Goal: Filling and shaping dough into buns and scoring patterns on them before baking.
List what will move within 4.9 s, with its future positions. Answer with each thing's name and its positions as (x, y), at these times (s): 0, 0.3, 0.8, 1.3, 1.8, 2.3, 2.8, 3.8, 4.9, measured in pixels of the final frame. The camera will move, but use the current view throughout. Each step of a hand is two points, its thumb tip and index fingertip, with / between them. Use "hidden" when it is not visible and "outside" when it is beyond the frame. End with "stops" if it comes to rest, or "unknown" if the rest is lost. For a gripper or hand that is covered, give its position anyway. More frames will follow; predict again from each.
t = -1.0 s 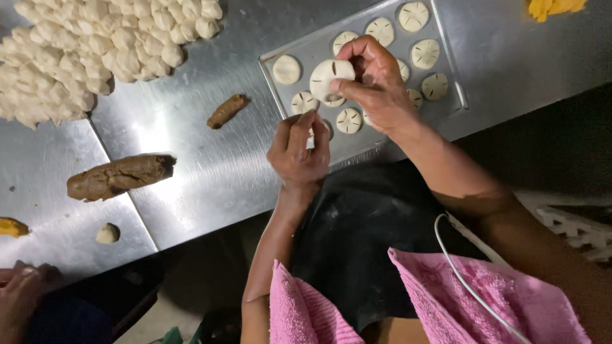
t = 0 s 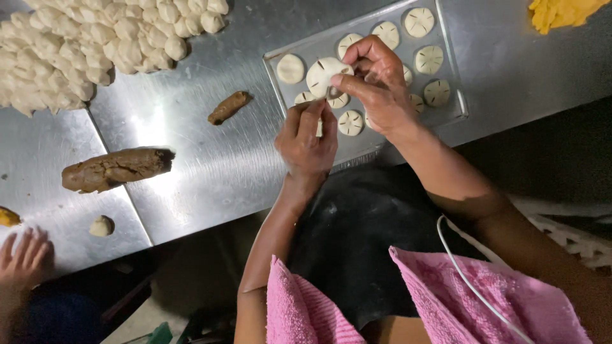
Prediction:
round white dough bun: (328, 77) (321, 60) (317, 59) (312, 59) stops
round white dough bun: (290, 69) (290, 69) (288, 63) (291, 70) (326, 85) (310, 87) (314, 89) (309, 81) (273, 67)
small dough ball: (100, 226) (100, 226) (100, 226) (100, 226) (100, 226) (100, 226) (100, 226) (100, 226) (107, 241)
small scoring blade: (326, 97) (283, 116) (237, 137) (268, 125) (308, 110) (284, 124) (296, 124) hidden hidden
left hand: (324, 109)/(320, 100) (294, 136)/(290, 129) (269, 150)/(264, 144) (281, 137)/(274, 131) (311, 121)/(307, 115) (305, 125)/(301, 117) (307, 125)/(304, 120) (292, 144)/(290, 140) (119, 238)/(110, 244)
right hand: (336, 80)/(348, 63) (325, 56)/(335, 35) (293, 74)/(287, 44) (303, 78)/(300, 49) (329, 87)/(338, 67) (317, 92)/(327, 69) (320, 92)/(334, 66) (320, 81)/(329, 61) (299, 114)/(293, 98)

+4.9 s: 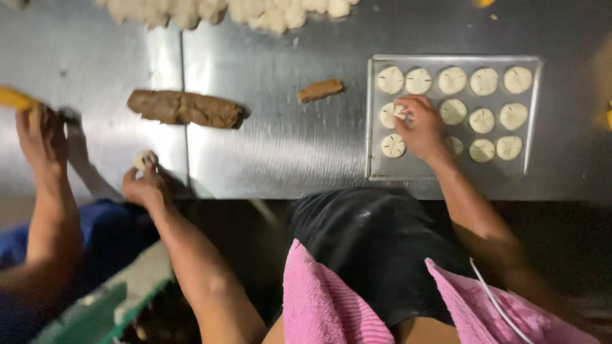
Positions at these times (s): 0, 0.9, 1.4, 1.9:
small dough ball: (145, 161) (224, 142) (247, 116) (247, 116)
small scoring blade: hidden (227, 140) (245, 115) (245, 115)
left hand: (147, 162)/(136, 165) (205, 129)/(194, 126) (269, 102)/(258, 96) (334, 127)/(329, 126)
right hand: (394, 119)/(397, 101) (426, 144)/(430, 133) (422, 155)/(424, 143) (436, 138)/(437, 127)

